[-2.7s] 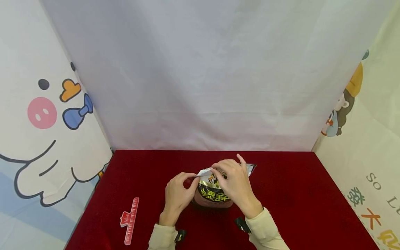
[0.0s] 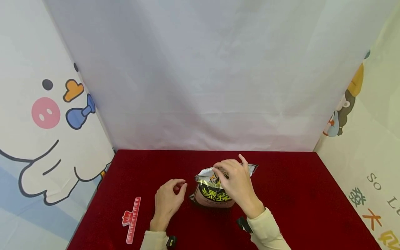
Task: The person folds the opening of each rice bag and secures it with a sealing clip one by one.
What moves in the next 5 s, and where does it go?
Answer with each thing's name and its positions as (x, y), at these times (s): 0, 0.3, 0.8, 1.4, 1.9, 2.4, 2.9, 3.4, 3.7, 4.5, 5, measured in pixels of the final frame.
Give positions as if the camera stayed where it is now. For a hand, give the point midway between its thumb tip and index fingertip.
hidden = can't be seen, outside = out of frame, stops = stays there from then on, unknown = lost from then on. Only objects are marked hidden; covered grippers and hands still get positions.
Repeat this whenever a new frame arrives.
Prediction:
left hand: (185, 180) (183, 181) (181, 183) (178, 184) (175, 185) (172, 188) (169, 192) (165, 194) (162, 195) (155, 197) (149, 198)

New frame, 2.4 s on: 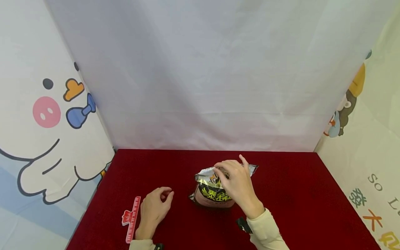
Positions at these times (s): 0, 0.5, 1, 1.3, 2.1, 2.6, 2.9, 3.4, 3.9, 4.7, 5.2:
left hand: (172, 188) (169, 191) (165, 193) (162, 194) (155, 197) (149, 197) (145, 197) (136, 201) (128, 210) (131, 208) (132, 209)

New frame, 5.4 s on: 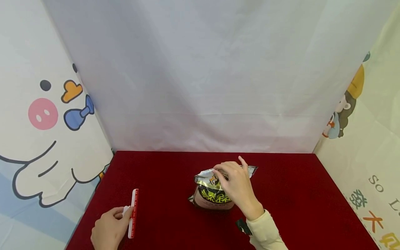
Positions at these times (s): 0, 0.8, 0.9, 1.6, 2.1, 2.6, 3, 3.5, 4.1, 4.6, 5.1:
red and white sealing clip: (132, 213) (133, 204) (134, 205) (140, 200) (141, 200) (144, 197) (147, 197) (150, 195) (149, 192) (150, 190) (153, 189)
left hand: (130, 204) (131, 206) (132, 207) (137, 201) (138, 201) (141, 198) (142, 197) (145, 195) (144, 191) (145, 190) (148, 189)

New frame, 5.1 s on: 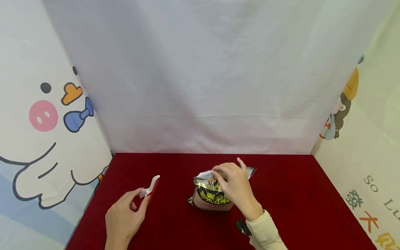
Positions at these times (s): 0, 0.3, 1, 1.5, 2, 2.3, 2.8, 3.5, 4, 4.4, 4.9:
red and white sealing clip: (152, 189) (154, 188) (160, 185) (164, 185) (167, 183) (170, 182) (173, 181) (178, 180) (183, 179) (186, 178) (188, 178)
left hand: (147, 190) (149, 189) (155, 187) (158, 186) (161, 184) (163, 183) (166, 182) (170, 181) (175, 179) (178, 179) (181, 179)

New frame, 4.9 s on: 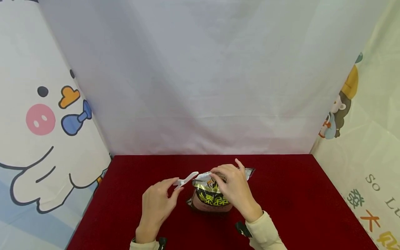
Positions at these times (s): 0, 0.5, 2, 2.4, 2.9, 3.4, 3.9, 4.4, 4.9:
red and white sealing clip: (187, 179) (188, 179) (197, 178) (200, 178) (200, 179) (200, 178) (200, 178) (202, 177) (204, 176)
left hand: (179, 180) (180, 180) (184, 178) (187, 177) (189, 178) (189, 177) (189, 177) (191, 177) (194, 177)
right hand: (208, 171) (207, 171) (207, 172) (206, 172) (206, 171) (207, 171) (215, 170) stops

